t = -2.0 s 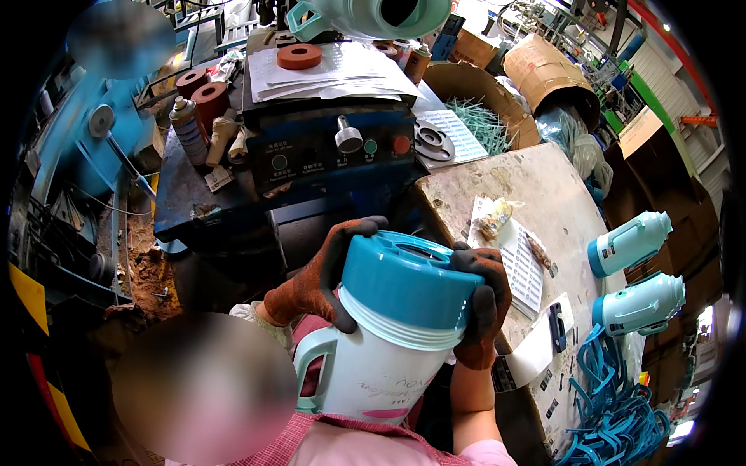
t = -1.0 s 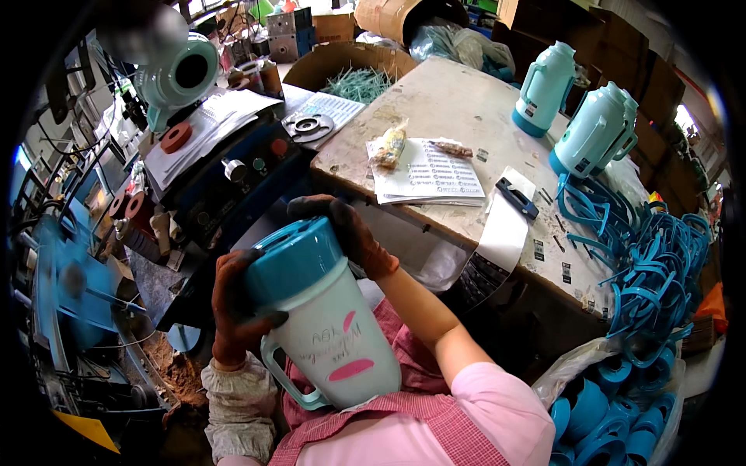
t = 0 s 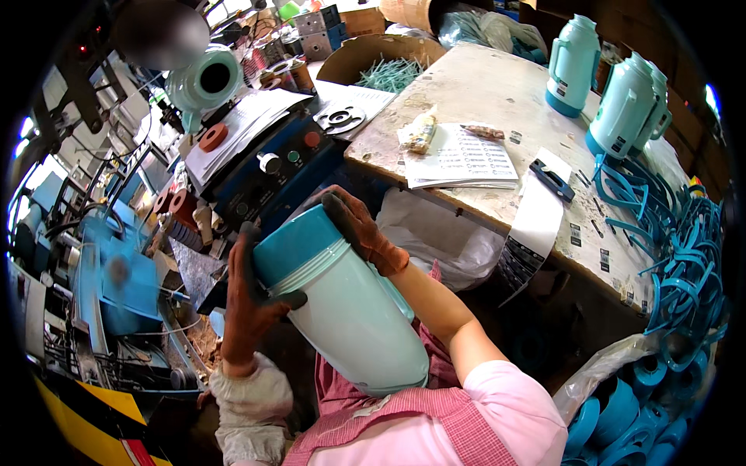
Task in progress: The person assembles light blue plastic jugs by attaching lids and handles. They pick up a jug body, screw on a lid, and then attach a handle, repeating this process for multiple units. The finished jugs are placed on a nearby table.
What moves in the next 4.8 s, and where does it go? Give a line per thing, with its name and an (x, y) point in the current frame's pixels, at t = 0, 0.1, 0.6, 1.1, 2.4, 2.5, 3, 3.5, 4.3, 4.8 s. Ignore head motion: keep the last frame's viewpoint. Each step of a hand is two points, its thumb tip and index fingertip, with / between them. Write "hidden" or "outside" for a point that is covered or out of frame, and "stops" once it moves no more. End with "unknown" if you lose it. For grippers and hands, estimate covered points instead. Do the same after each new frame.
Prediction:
light blue jug with pink print: (356, 318) (358, 325) (347, 335) (372, 335) (404, 325) (406, 328) (419, 342) (414, 335) (387, 311) (355, 325)
teal screw-on lid: (297, 245) (304, 253) (304, 255) (312, 249) hidden hidden hidden hidden hidden hidden
teal U-shaped handle: hidden hidden hidden hidden (648, 115) (582, 80) (439, 199) (450, 243) (398, 230) (409, 246)
left hand: (299, 297)/(254, 239) (310, 303)/(271, 246) (317, 283)/(286, 241) (317, 261)/(294, 225) (412, 353)/(391, 320) (412, 343)/(409, 316) (344, 344)/(347, 340) (330, 291)/(350, 260) (341, 280)/(352, 255) (366, 249)/(387, 249)
right hand: (332, 200)/(317, 207) (329, 204)/(316, 209) (324, 216)/(320, 214) (318, 224)/(319, 213) (634, 132)/(633, 119) (623, 144)/(617, 125) (488, 249)/(463, 227) (476, 310)/(459, 290) (439, 289)/(426, 274) (435, 305)/(441, 275)

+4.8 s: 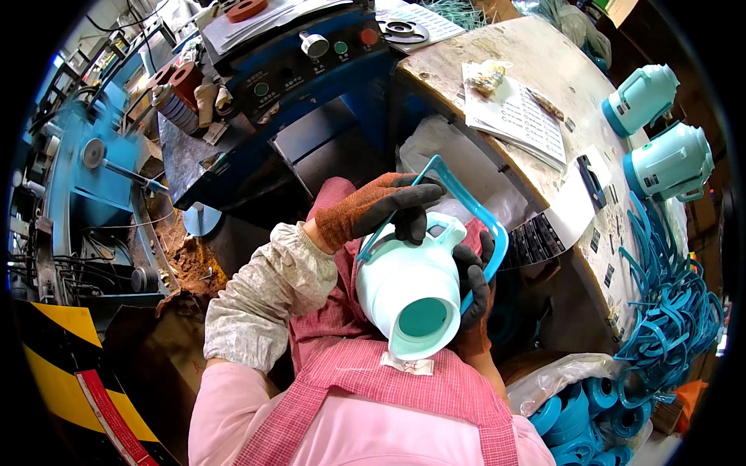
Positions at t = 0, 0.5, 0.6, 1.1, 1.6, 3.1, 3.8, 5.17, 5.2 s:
light blue jug with pink print: (410, 283) (410, 278) (404, 283) (402, 297) (400, 306) (659, 133) stops
teal U-shaped handle: (469, 200) (472, 201) (470, 200) (429, 186) (444, 174) hidden hidden hidden hidden
plain light blue jug: hidden hidden hidden hidden hidden (219, 322) (335, 207) outside outside
left hand: (431, 189)/(445, 195) (440, 185)/(446, 192) (439, 179)/(451, 186) (384, 223)/(400, 198) (369, 240)/(385, 198) (215, 320)/(200, 307) (178, 232)/(150, 206) outside outside
right hand: (473, 272)/(479, 239) (480, 262)/(462, 241) (478, 265)/(461, 243) (468, 235)/(455, 217) (474, 181)/(464, 167) (635, 134)/(653, 152) (460, 239)/(454, 227) (586, 182)/(594, 176) (582, 193)/(590, 186)

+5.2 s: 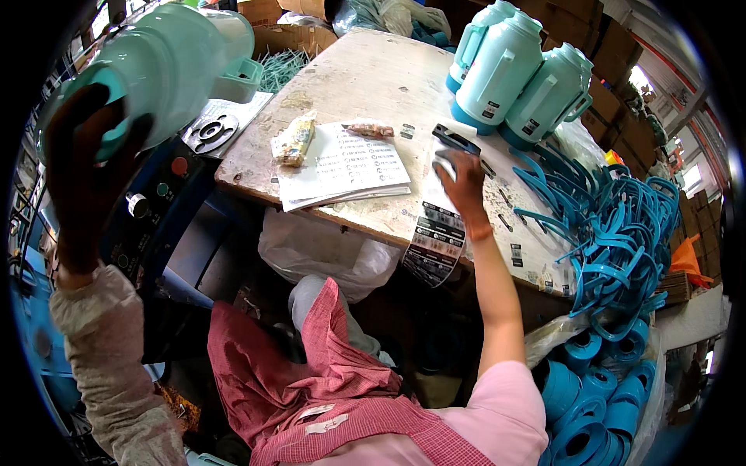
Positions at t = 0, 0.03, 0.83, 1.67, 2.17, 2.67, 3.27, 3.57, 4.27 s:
plain light blue jug: (157, 76) (159, 78) (277, 337) (275, 336) (272, 334) (272, 335) (275, 335) (275, 335) (268, 343)
small black label sticker: hidden hidden hidden hidden hidden hidden (413, 204) (386, 286) (306, 401)
left hand: (126, 126)/(128, 98) (114, 130)/(122, 102) (204, 268)/(209, 258) (208, 274)/(208, 255) (210, 272)/(210, 260) (194, 265)/(201, 258) (191, 262)/(202, 257) (189, 263)/(200, 259) (182, 273)/(194, 265)
right hand: (434, 168)/(440, 157) (434, 182)/(439, 170) (425, 204)/(434, 184) (428, 207)/(426, 190) (428, 200)/(427, 185) (420, 206)/(418, 184) (420, 203)/(415, 189) (379, 291)/(368, 278) (309, 396)/(294, 369)

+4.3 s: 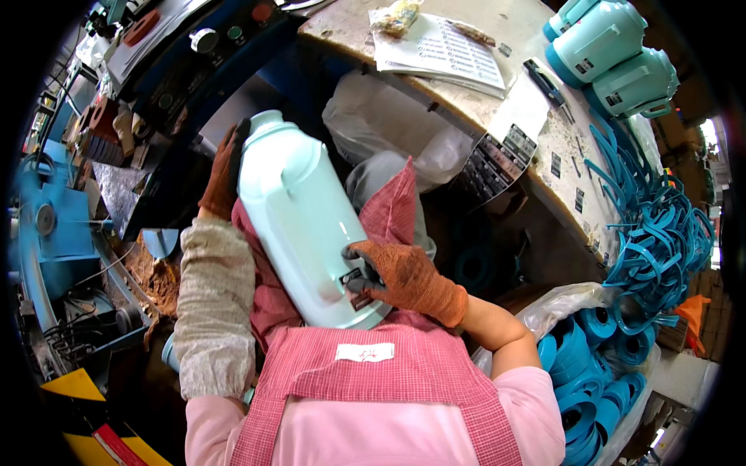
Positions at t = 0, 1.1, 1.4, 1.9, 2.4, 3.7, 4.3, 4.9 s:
plain light blue jug: (309, 224) (366, 202) (377, 200) (356, 204) (348, 220) (339, 207) (333, 195) (326, 192)
white plastic ring: hidden (437, 138) (459, 191) hidden hidden hidden hidden hidden
clear logo sticker: hidden hidden hidden hidden hidden hidden (364, 82) (315, 178)
left hand: (240, 123)/(254, 120) (365, 252)/(379, 143) (395, 259)/(409, 162) (408, 271)/(406, 155) (392, 295)/(425, 218) (413, 104)/(416, 81) (315, 146)/(342, 77) (292, 252)/(287, 154)
right hand: (361, 283)/(355, 247) (446, 163)/(435, 155) (467, 237)/(449, 218) (408, 251)/(394, 225) (425, 286)/(418, 270) (444, 60)/(437, 40) (405, 109)/(387, 75) (353, 218)/(341, 184)

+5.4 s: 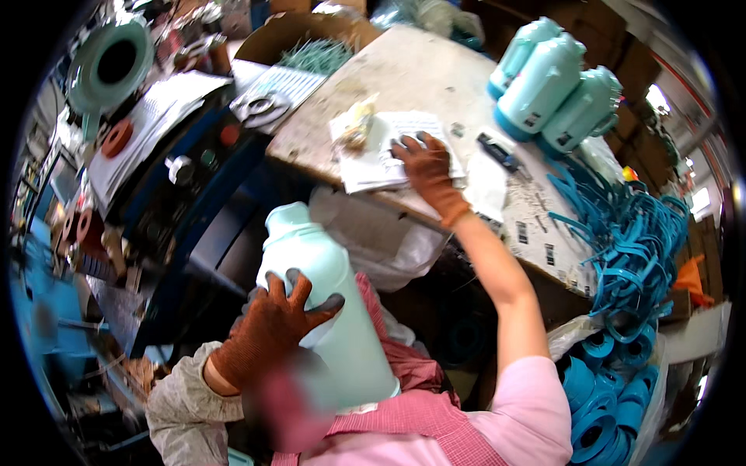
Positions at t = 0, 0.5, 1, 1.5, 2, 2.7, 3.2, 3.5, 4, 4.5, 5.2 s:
light blue jug with yellow print: (111, 68) (111, 68) (234, 204) (355, 322) (300, 296) (281, 291) (353, 324) (326, 326) (312, 318) (314, 330) (327, 341)
plain light blue jug: (326, 309) (353, 273) (280, 4) (102, 72) stops
teal screw-on lid: hidden hidden hidden hidden hidden (586, 341) (525, 235) (322, 230) (299, 226) (321, 234) (295, 255)
left hand: (307, 355)/(335, 302) (173, 145)/(175, 113) (329, 338)/(326, 317) (343, 265)/(349, 234) (228, 171)/(222, 146) (204, 211)/(212, 198) (304, 242)/(283, 189) (282, 256)/(262, 189) (270, 322)/(250, 195) (312, 334)/(288, 233) (265, 309)/(224, 262)
right hand: (394, 165)/(385, 149) (373, 164)/(343, 143) (390, 26)/outside (134, 109)/(101, 61) (214, 149)/(200, 101) (598, 344)/(604, 352) (565, 234)/(558, 217) (372, 178)/(353, 176) (365, 186)/(344, 191) (392, 288)/(380, 182) (330, 230)/(319, 209)

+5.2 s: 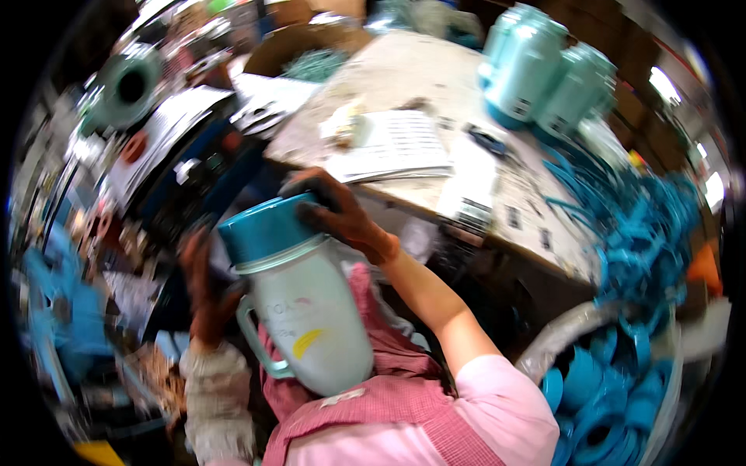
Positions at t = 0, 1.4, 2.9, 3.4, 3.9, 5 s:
light blue jug with yellow print: (309, 317) (321, 319) (328, 324) (313, 315) (336, 329) (313, 385)
teal screw-on lid: (270, 230) (298, 215) (282, 228) (280, 220) hidden hidden
teal U-shaped handle: hidden hidden hidden hidden (561, 178) (301, 262)
left hand: (253, 284)/(218, 241) (267, 274)/(250, 194) (291, 258)/(281, 211) (355, 311)/(381, 293) (308, 282)/(305, 257) (257, 347)/(267, 322)
right hand: (299, 208)/(290, 192) (350, 182)/(330, 183) (290, 212)/(302, 196) (503, 180)/(510, 172) (578, 181)/(575, 188) (365, 328)/(352, 305)

